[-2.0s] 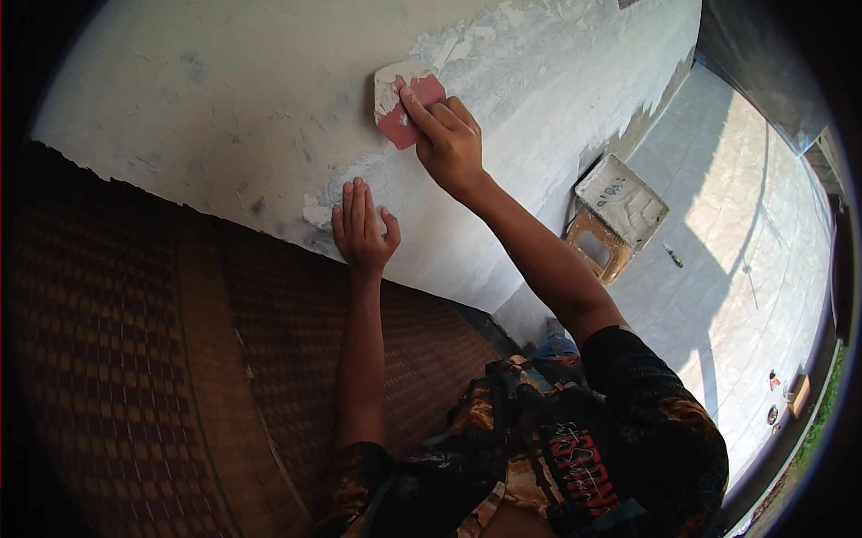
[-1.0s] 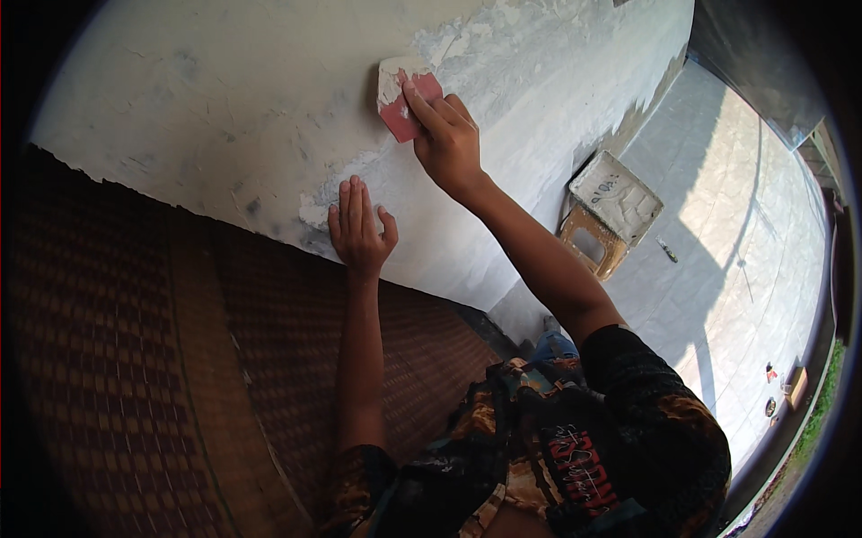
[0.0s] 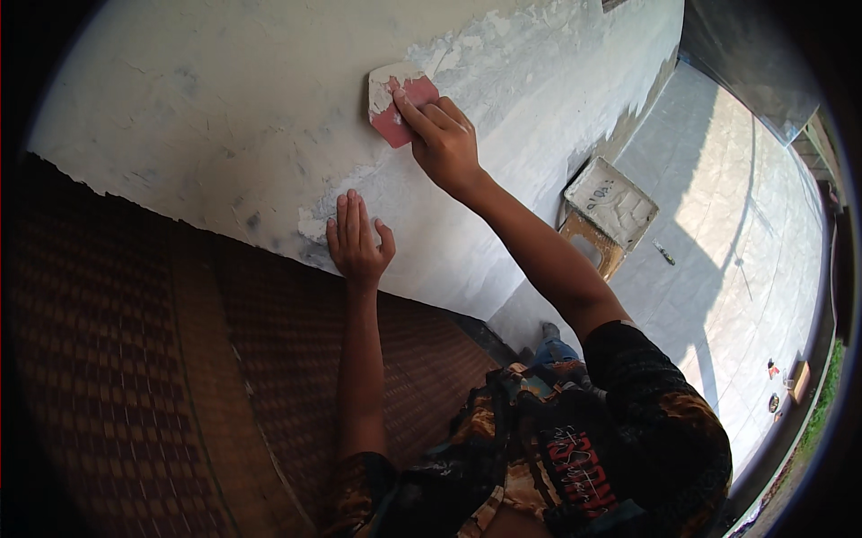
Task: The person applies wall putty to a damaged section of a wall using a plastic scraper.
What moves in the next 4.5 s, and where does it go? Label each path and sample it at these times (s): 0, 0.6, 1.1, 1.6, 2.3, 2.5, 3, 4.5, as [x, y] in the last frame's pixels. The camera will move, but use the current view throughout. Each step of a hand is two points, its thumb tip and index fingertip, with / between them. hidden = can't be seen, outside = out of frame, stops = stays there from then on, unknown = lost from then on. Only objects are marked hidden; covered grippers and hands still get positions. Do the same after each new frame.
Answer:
pink plastic putty scraper: [400, 104] [408, 124] [401, 128] [397, 144] [405, 148] [408, 110] [406, 114] [402, 168]
right hand: [416, 125]/[395, 93] [421, 150]/[404, 114] [413, 153]/[396, 116] [409, 167]/[392, 135] [420, 171]/[400, 144] [419, 133]/[404, 105] [417, 139]/[404, 107] [417, 180]/[391, 154]

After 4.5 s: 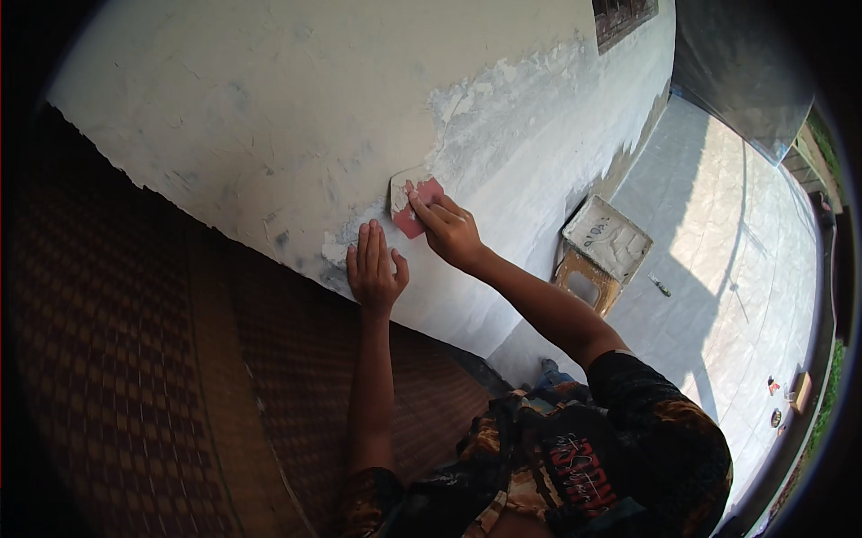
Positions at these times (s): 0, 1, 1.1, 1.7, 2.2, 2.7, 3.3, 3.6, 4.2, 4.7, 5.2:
pink plastic putty scraper: [416, 200] [418, 203] [412, 218] [409, 202] [411, 197] [418, 197] [411, 178] [423, 169] [419, 174] [409, 167] [404, 160]
right hand: [429, 213]/[408, 186] [428, 218]/[410, 186] [424, 238]/[406, 206] [421, 222]/[404, 190] [422, 218]/[407, 189] [433, 215]/[415, 191] [424, 201]/[406, 169] [433, 188]/[420, 159] [429, 193]/[416, 163] [421, 190]/[407, 157] [419, 183]/[404, 150]

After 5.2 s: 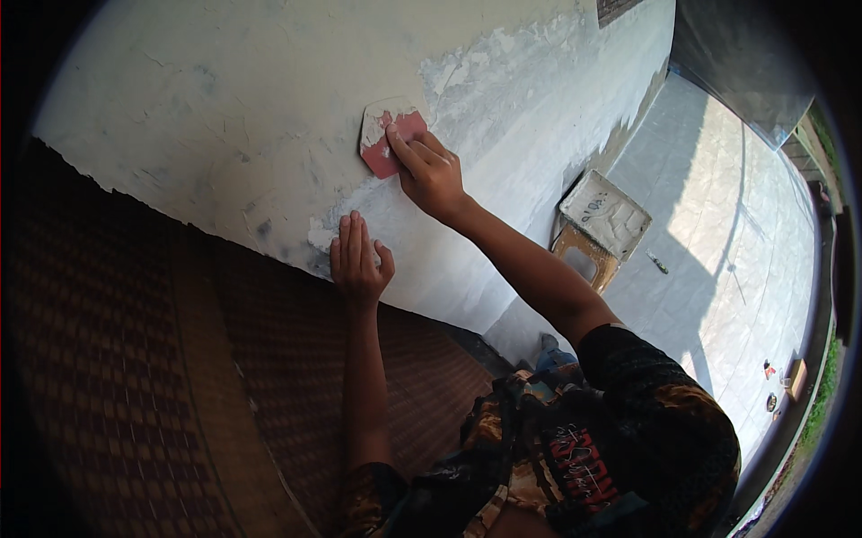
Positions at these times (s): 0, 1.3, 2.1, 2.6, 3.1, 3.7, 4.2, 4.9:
pink plastic putty scraper: [391, 136] [421, 166] [377, 220] [385, 223] [402, 209] [361, 247] [518, 115] [593, 160]
left hand: [371, 241]/[358, 218] [372, 242]/[359, 219] [372, 243]/[360, 221] [373, 244]/[361, 222] [371, 242]/[358, 219] [374, 248]/[358, 232] [432, 216]/[423, 189] [552, 178]/[556, 159]
right hand: [408, 160]/[390, 126] [428, 186]/[419, 157] [403, 241]/[378, 211] [405, 236]/[386, 212] [419, 223]/[403, 195] [388, 264]/[373, 224] [515, 143]/[505, 139] [594, 165]/[588, 167]

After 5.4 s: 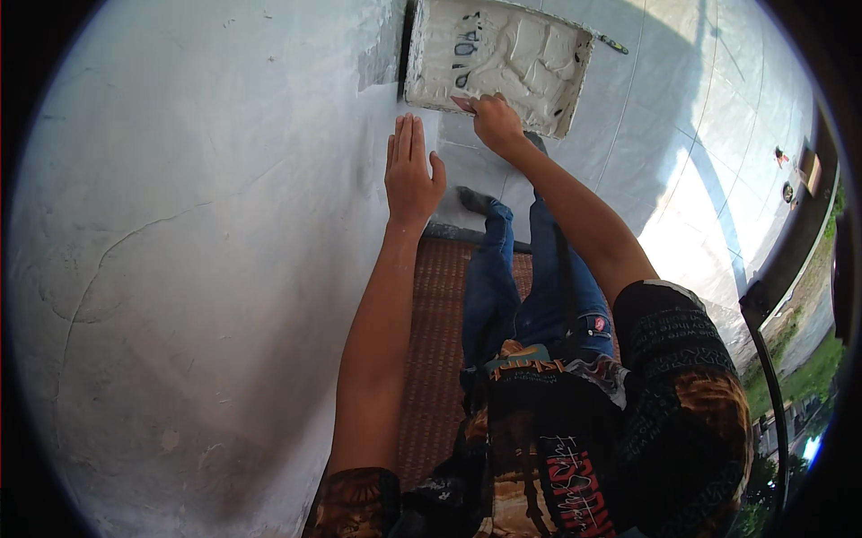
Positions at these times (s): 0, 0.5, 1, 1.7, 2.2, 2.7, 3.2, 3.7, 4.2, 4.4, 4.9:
pink plastic putty scraper: [465, 104] [471, 125] [494, 121] [537, 118] [478, 98] [475, 79] [460, 84] [519, 77] [513, 91] [521, 105] [453, 163]
right hand: [479, 114]/[469, 107] [484, 139]/[479, 128] [487, 134]/[484, 135] [544, 120]/[539, 117] [497, 99]/[489, 95] [490, 85]/[487, 78] [466, 85]/[451, 83] [528, 85]/[524, 77] [528, 95]/[526, 88] [524, 104]/[525, 105] [466, 164]/[446, 139]

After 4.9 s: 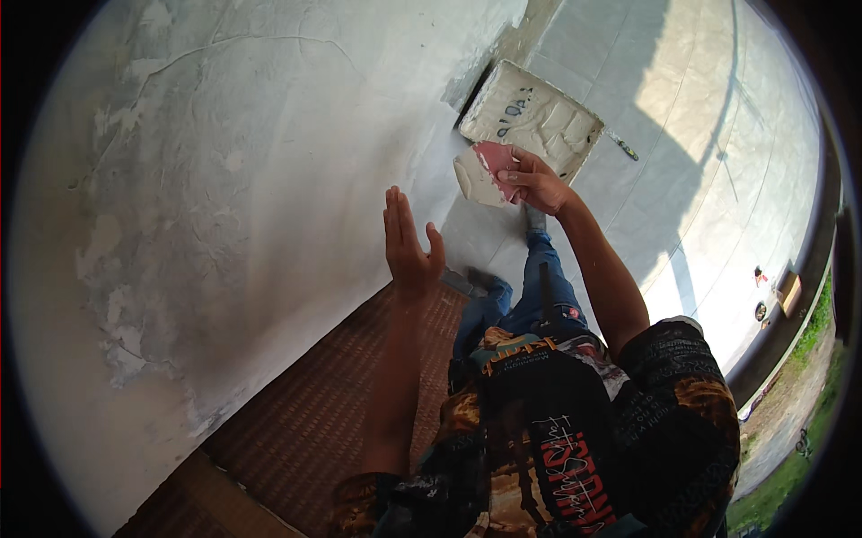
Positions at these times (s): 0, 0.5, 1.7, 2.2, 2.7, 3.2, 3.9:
pink plastic putty scraper: [488, 174] [350, 219] [151, 265] [145, 276] [149, 273] [149, 273] [207, 279]
left hand: [426, 226]/[398, 192] [306, 327]/[261, 323] [241, 332]/[214, 323] [237, 336]/[214, 325] stops
right hand: [499, 174]/[488, 156] [360, 234]/[344, 196] [193, 259]/[143, 288] [188, 268]/[136, 294] [192, 265]/[137, 292] [189, 266]/[139, 291] [234, 277]/[193, 292]

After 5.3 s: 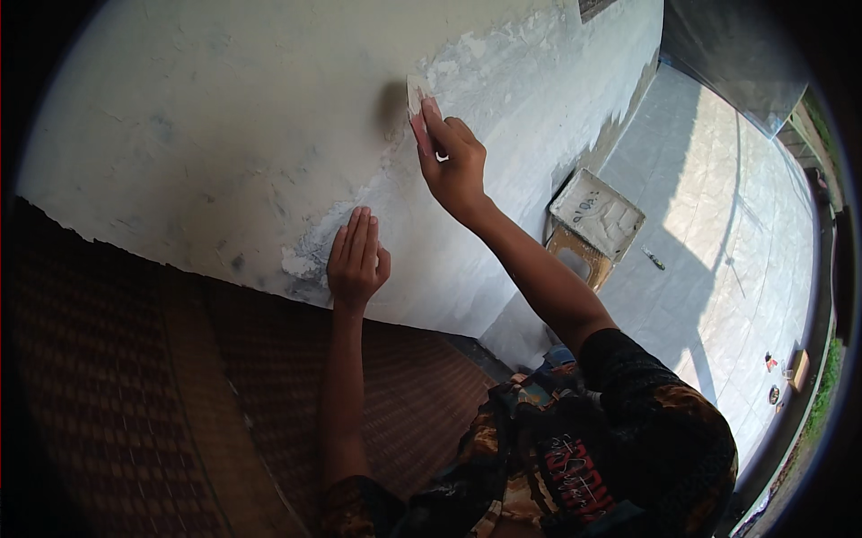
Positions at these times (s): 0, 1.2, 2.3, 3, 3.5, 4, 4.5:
pink plastic putty scraper: [419, 116] [410, 96] [402, 114] [408, 194] [411, 194] [402, 197] [394, 196]
right hand: [420, 137]/[420, 104] [428, 117]/[412, 85] [414, 145]/[400, 111] [426, 200]/[408, 171] [425, 202]/[413, 170] [418, 210]/[402, 176] [413, 210]/[399, 174]

